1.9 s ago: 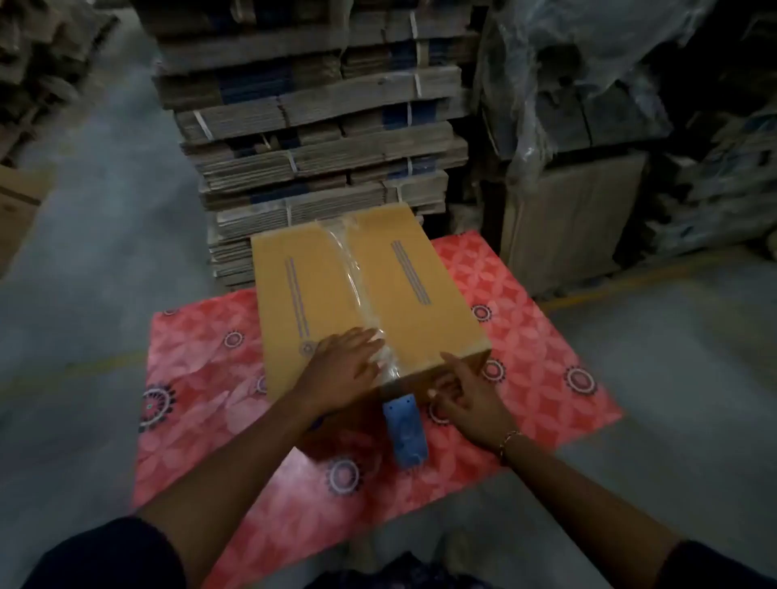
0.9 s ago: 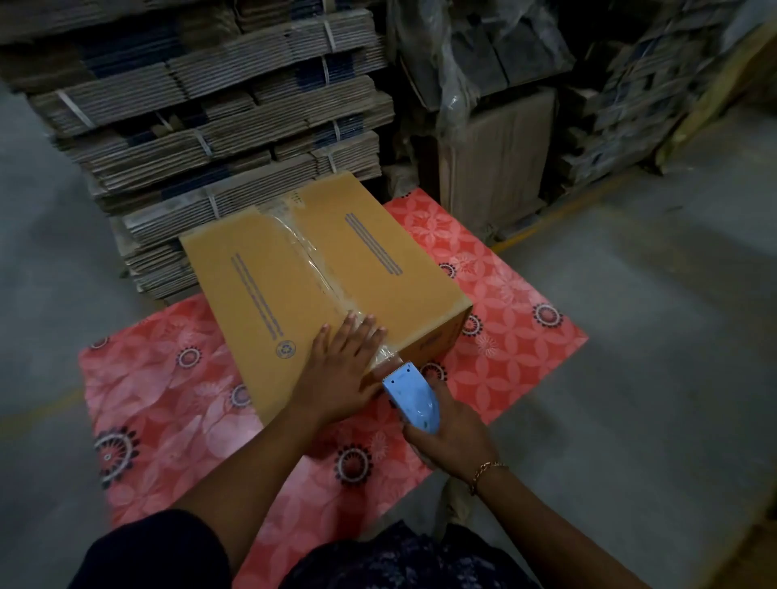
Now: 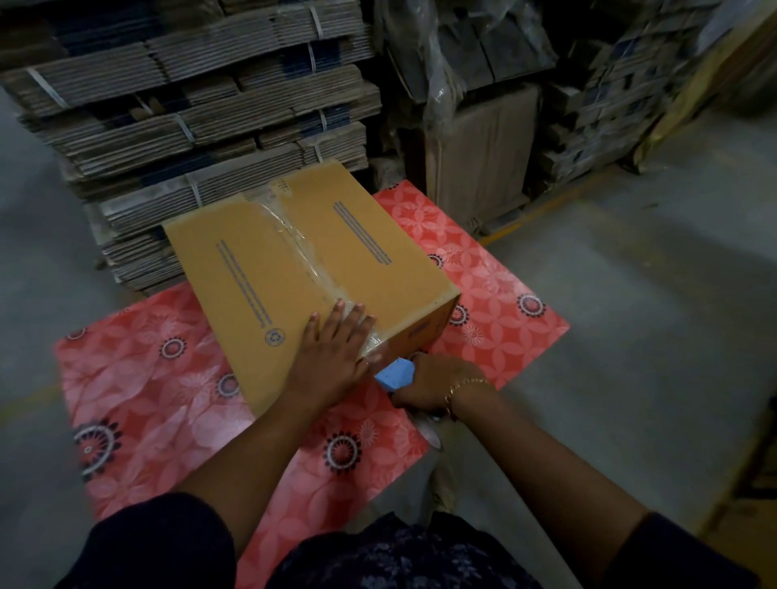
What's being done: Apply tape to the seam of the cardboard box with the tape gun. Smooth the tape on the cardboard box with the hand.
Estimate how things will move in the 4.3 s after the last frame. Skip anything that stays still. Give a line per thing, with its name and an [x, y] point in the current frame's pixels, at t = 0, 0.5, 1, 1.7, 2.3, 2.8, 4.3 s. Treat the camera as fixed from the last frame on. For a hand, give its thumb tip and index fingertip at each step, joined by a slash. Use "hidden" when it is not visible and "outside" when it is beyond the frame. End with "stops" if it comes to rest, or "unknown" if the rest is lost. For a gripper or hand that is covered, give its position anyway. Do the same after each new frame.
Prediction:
blue tape gun with tape roll: [403, 386] [407, 417] [381, 424] [389, 418] stops
left hand: [374, 356]/[366, 321] [372, 355]/[365, 316] [372, 354]/[367, 314] [372, 352]/[367, 316] [357, 362]/[380, 343] [355, 374]/[362, 360] [366, 369]/[344, 316]
right hand: [391, 397]/[408, 388] [423, 432]/[409, 384] [396, 436]/[391, 412] [390, 357]/[395, 362] [387, 352]/[390, 359] [395, 357]/[397, 361] [394, 347]/[364, 306]

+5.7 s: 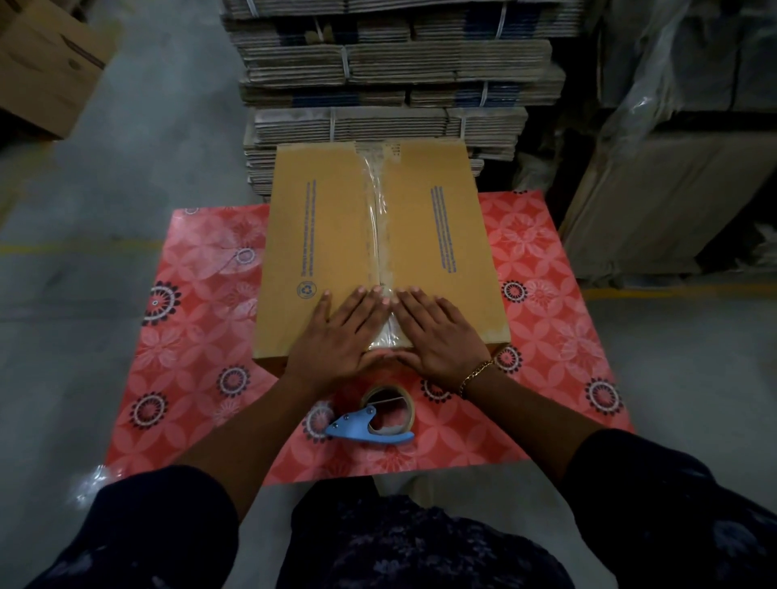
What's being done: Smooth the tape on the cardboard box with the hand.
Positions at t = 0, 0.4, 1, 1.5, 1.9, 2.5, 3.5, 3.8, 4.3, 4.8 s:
brown cardboard box: [379, 251] [379, 251] [379, 251] [379, 251] [379, 251] [348, 250] [272, 255] stops
blue tape gun with tape roll: [376, 418] [376, 418] [376, 418] [376, 418] [376, 418] [376, 418] [374, 420] [363, 406] [315, 214] [294, 141]
left hand: [387, 348]/[380, 301] [385, 347]/[377, 306] [381, 360]/[379, 304] [373, 360]/[378, 302] [353, 345]/[325, 294] [250, 305]/[238, 313] [309, 307]/[298, 276] [308, 303]/[301, 285] [291, 196]/[346, 223] [260, 128]/[343, 153]
right hand: [392, 349]/[401, 300] [393, 347]/[398, 303] [406, 358]/[397, 304] [409, 349]/[395, 301] [413, 346]/[430, 290] [431, 299]/[444, 293] [388, 411]/[408, 432] [384, 396]/[396, 383] [336, 165]/[339, 123] [330, 235]/[319, 263]

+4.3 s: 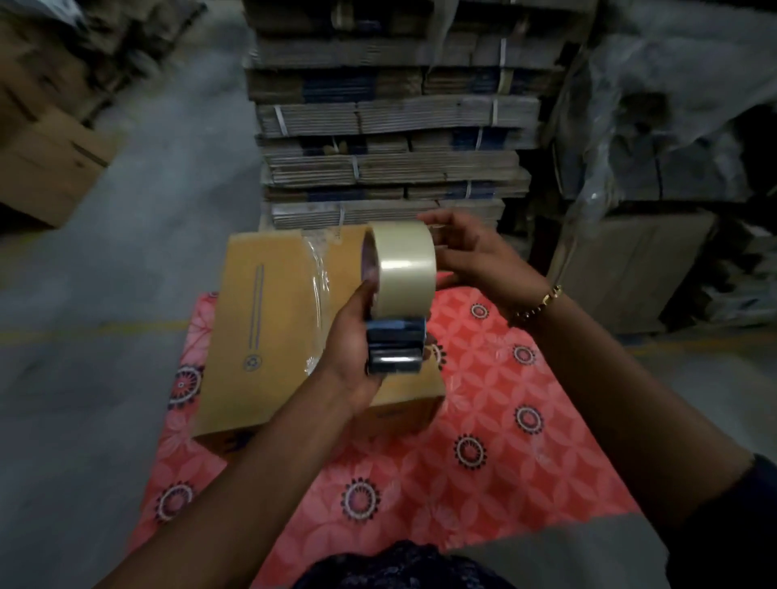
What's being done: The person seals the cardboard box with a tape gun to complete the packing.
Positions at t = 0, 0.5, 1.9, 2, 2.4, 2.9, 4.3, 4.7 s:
blue tape gun with tape roll: [397, 295] [389, 241] [410, 338] [408, 344] stops
left hand: [380, 282]/[425, 301] [373, 234]/[422, 248] [396, 336]/[402, 340] [396, 340]/[396, 349] [377, 350]/[368, 343] [409, 416]/[410, 413] [416, 417]/[421, 416] [412, 420]/[412, 397]
right hand: [422, 258]/[416, 226] [439, 311]/[421, 334] [439, 404]/[442, 416] [435, 410]/[440, 422] [426, 413]/[430, 427] [426, 410]/[429, 426] [448, 410]/[446, 405] [446, 404]/[447, 406]

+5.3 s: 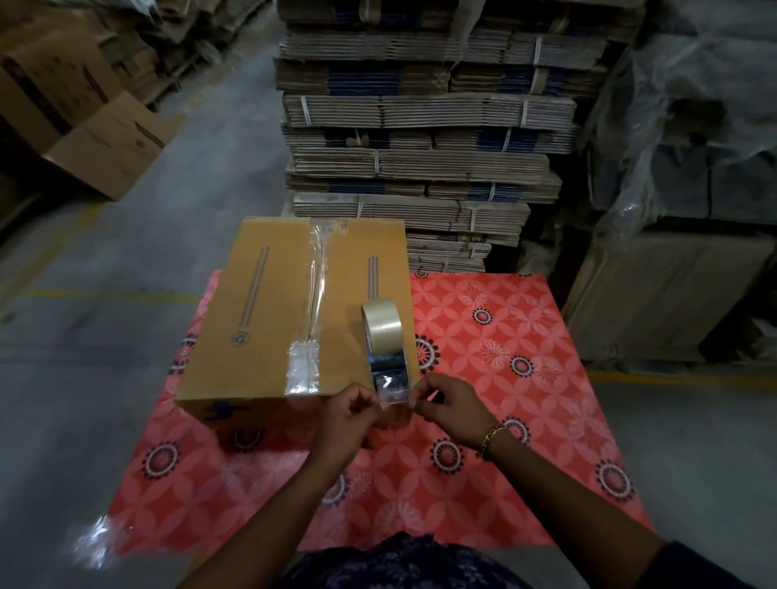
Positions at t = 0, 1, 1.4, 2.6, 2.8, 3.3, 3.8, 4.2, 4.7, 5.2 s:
blue tape gun with tape roll: [384, 344] [384, 344] [384, 344] [384, 344] [384, 344] [385, 340] [443, 345] [520, 362] stops
left hand: [381, 406]/[378, 410] [387, 384]/[387, 401] [386, 387]/[393, 410] [382, 396]/[369, 423] [371, 402]/[357, 429] [349, 377]/[341, 393] [404, 340]/[398, 335] [423, 357]/[418, 343] stops
right hand: [417, 405]/[415, 405] [395, 393]/[401, 400] [390, 383]/[390, 412] [403, 392]/[411, 415] [417, 396]/[423, 406] [367, 358]/[398, 335] [440, 354]/[452, 353] [524, 360]/[519, 364] [525, 358]/[518, 371] [523, 372]/[522, 380]

